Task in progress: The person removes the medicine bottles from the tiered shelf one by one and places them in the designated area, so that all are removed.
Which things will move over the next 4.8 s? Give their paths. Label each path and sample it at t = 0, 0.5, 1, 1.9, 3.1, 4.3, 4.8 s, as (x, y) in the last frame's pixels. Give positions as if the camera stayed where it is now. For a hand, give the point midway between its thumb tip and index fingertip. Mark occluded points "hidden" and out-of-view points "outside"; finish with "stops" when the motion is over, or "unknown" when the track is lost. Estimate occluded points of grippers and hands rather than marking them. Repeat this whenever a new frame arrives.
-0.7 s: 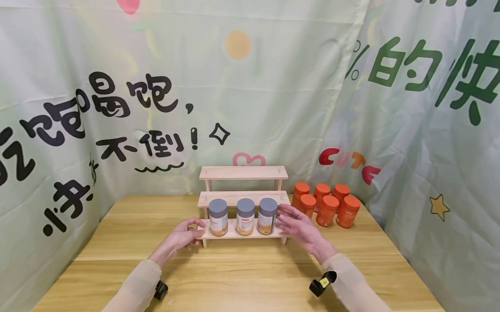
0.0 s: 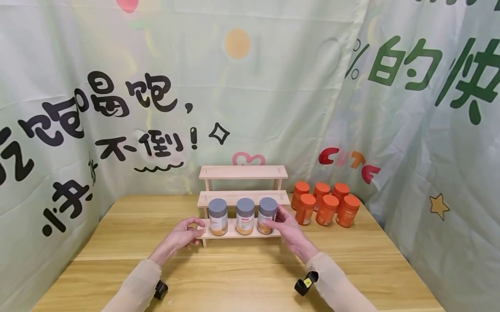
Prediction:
gray-capped medicine bottle: (266, 216) (270, 216) (281, 217) (303, 219) (312, 225) stops
right hand: (270, 213) (273, 212) (283, 213) (306, 217) (315, 222) stops

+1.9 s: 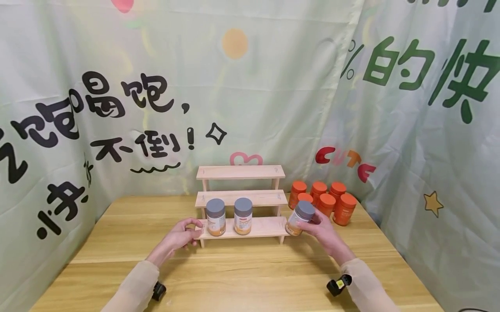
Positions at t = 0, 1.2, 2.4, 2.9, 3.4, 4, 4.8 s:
gray-capped medicine bottle: (300, 218) (310, 224) stops
right hand: (303, 216) (312, 221) (313, 222) (314, 222) (314, 221) (315, 218) (321, 200)

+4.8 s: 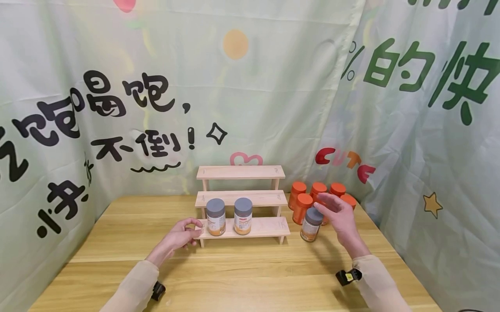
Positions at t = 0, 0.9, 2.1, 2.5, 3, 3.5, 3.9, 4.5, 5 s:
gray-capped medicine bottle: (243, 217) (243, 217) (243, 217) (243, 216) (247, 216) (260, 212) (275, 206) (301, 198) (316, 197)
right hand: (321, 200) (280, 219) (249, 215) (245, 214) (250, 212) (264, 208) (280, 200) (305, 192) (321, 192)

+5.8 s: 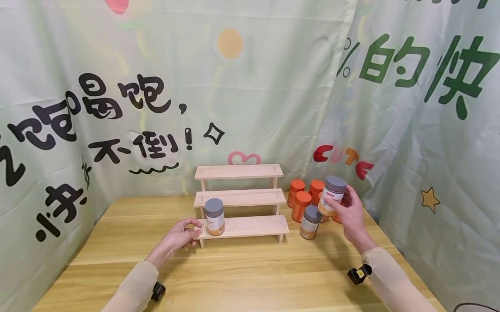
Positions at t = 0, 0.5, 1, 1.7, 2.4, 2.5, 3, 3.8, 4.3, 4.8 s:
gray-capped medicine bottle: (331, 197) (336, 202) (335, 215) (332, 223) stops
right hand: (336, 191) (343, 196) (341, 210) (338, 219) (338, 218) (339, 216) (344, 205) (318, 204) (288, 212) (255, 229)

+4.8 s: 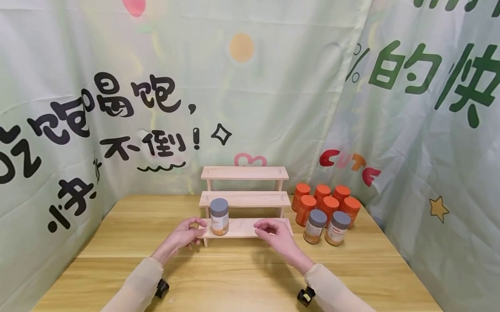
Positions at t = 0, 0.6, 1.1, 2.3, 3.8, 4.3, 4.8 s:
gray-capped medicine bottle: (220, 217) (220, 217) (220, 217) (227, 217) (277, 212) (292, 209) (310, 205)
right hand: (259, 230) (235, 219) (228, 213) (229, 213) (282, 204) (297, 201) (315, 198)

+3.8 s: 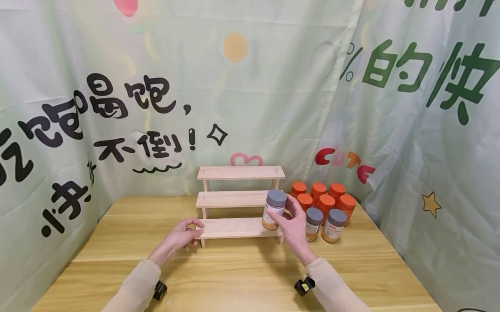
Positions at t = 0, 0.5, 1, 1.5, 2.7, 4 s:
gray-capped medicine bottle: (273, 211) (288, 208) (307, 203) (320, 202) (362, 199) (358, 222)
right hand: (279, 203) (294, 200) (311, 197) (327, 195) (370, 191) (367, 218)

